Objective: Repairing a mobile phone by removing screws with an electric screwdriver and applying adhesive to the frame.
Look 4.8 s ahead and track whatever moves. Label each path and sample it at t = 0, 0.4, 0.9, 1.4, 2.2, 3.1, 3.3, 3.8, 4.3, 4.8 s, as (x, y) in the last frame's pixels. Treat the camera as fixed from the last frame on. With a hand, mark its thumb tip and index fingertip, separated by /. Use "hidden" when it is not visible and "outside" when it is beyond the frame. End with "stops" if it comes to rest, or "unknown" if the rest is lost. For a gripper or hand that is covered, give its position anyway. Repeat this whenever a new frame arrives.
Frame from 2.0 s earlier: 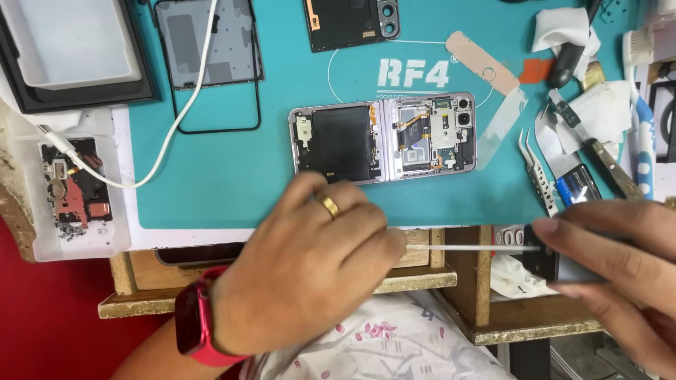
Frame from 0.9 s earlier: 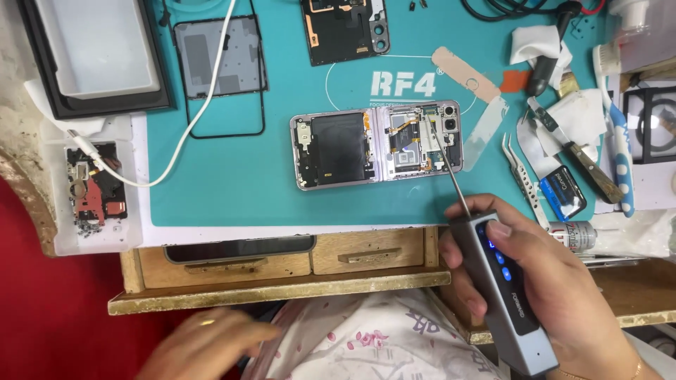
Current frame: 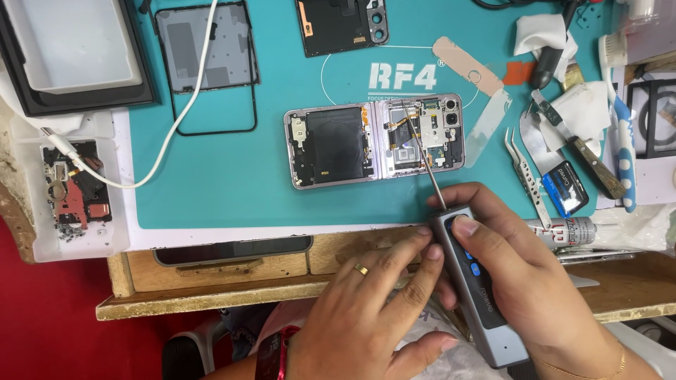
gray electric screwdriver: (473, 277) (500, 265) (525, 198) (534, 193) (568, 162) (565, 130) (562, 129) (540, 129) (530, 304) (565, 305)
left hand: (455, 335)/(438, 250) (456, 338)/(447, 257) (419, 301)/(413, 249) (419, 300)/(413, 249) (423, 307)/(419, 250) (424, 299)/(416, 250) (425, 299)/(416, 249) (425, 301)/(417, 252) (367, 281)/(369, 293) (289, 309)/(278, 325)
right hand: (457, 221)/(431, 209) (474, 215)/(460, 204) (499, 201)/(502, 161) (508, 194)/(514, 149) (557, 169)/(552, 123) (544, 138)/(537, 94) (537, 138)/(530, 93) (521, 139)/(513, 92) (527, 324)/(489, 264) (556, 286)/(506, 250)

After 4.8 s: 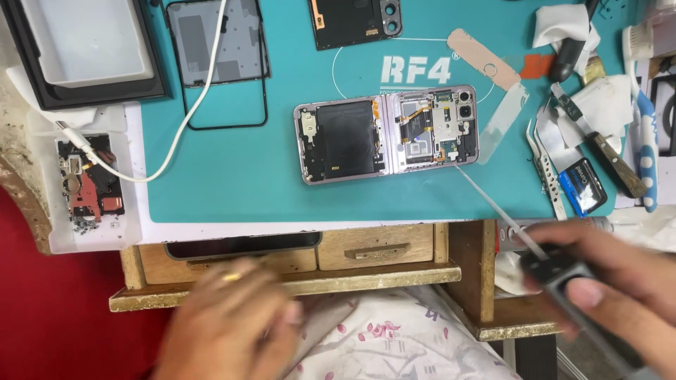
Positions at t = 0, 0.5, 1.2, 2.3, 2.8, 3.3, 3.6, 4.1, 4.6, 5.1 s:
gray electric screwdriver: (581, 306) (508, 331) (479, 341) (435, 332) (418, 334) (417, 335) (418, 332) (422, 332) (424, 330) (427, 329)
left hand: (291, 304)/(280, 320) (212, 284)/(198, 250) (371, 176)/(386, 73) (365, 174)/(380, 91) stops
right hand: (572, 286)/(518, 248) (518, 289)/(468, 286) (493, 304)/(440, 297) (439, 304)/(407, 281) (426, 304)/(399, 275) (424, 302)/(399, 273) (426, 300)/(401, 271) (431, 301)/(406, 270) (433, 300)/(410, 269) (438, 297)/(413, 267)

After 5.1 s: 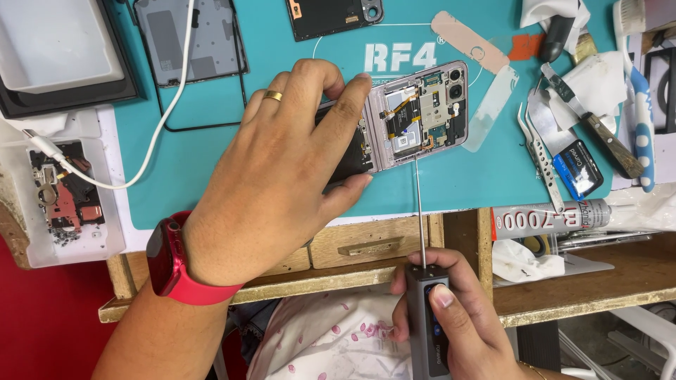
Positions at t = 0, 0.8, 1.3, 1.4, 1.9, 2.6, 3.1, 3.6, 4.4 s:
gray electric screwdriver: (429, 325) (438, 322) (439, 322) (439, 322) (440, 320) (437, 319) (439, 318) stops
right hand: (438, 292)/(412, 263) (455, 291)/(426, 260) (446, 293)/(419, 265) (447, 290)/(421, 263) (452, 289)/(423, 261) (448, 289)/(423, 259) (451, 287)/(424, 258) (454, 288)/(427, 257) (458, 287)/(432, 254)

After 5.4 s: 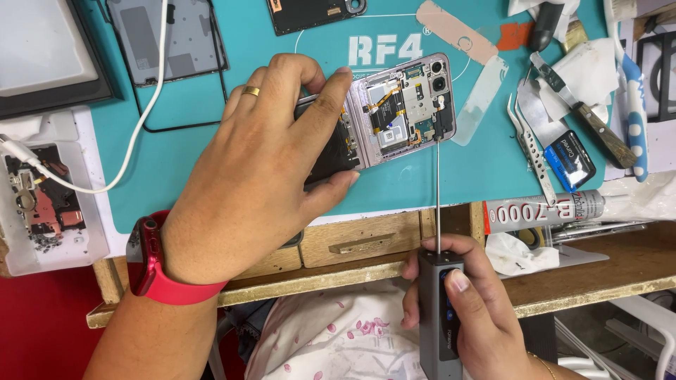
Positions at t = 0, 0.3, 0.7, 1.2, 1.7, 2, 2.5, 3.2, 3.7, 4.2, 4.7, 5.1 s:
gray electric screwdriver: (439, 312) (440, 312) (440, 311) (475, 322) (507, 363) (510, 357) (509, 309) (494, 285) (515, 243) (509, 248) (490, 275) (481, 282)
left hand: (346, 175)/(344, 80) (348, 172)/(346, 80) (348, 174)/(345, 80) (349, 174)/(343, 78) (381, 294)/(367, 300) (373, 314)/(369, 324) (361, 188)/(330, 88) (349, 175)/(365, 89) (350, 179)/(361, 92) stops
right hand: (456, 278)/(427, 247) (457, 278)/(428, 247) (457, 278)/(428, 247) (497, 300)/(463, 262) (494, 365)/(467, 325) (498, 372)/(475, 335) (496, 284)/(462, 255) (473, 273)/(447, 237) (498, 252)/(473, 208) (493, 256)/(470, 211) (473, 278)/(451, 238) (465, 276)/(444, 239)

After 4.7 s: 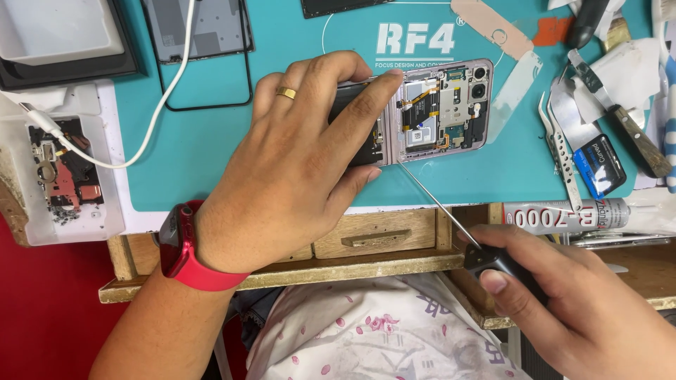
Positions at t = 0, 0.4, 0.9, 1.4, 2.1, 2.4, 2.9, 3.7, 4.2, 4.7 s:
gray electric screwdriver: (507, 277) (498, 283) (494, 282) (495, 289) (512, 313) (516, 319) (507, 318) (503, 309) stops
right hand: (490, 278)/(468, 237) (482, 276)/(461, 237) (481, 272)/(460, 232) (480, 275)/(460, 237) (499, 285)/(470, 247) (517, 284)/(481, 254) (513, 282)/(475, 253) (511, 279)/(478, 247) stops

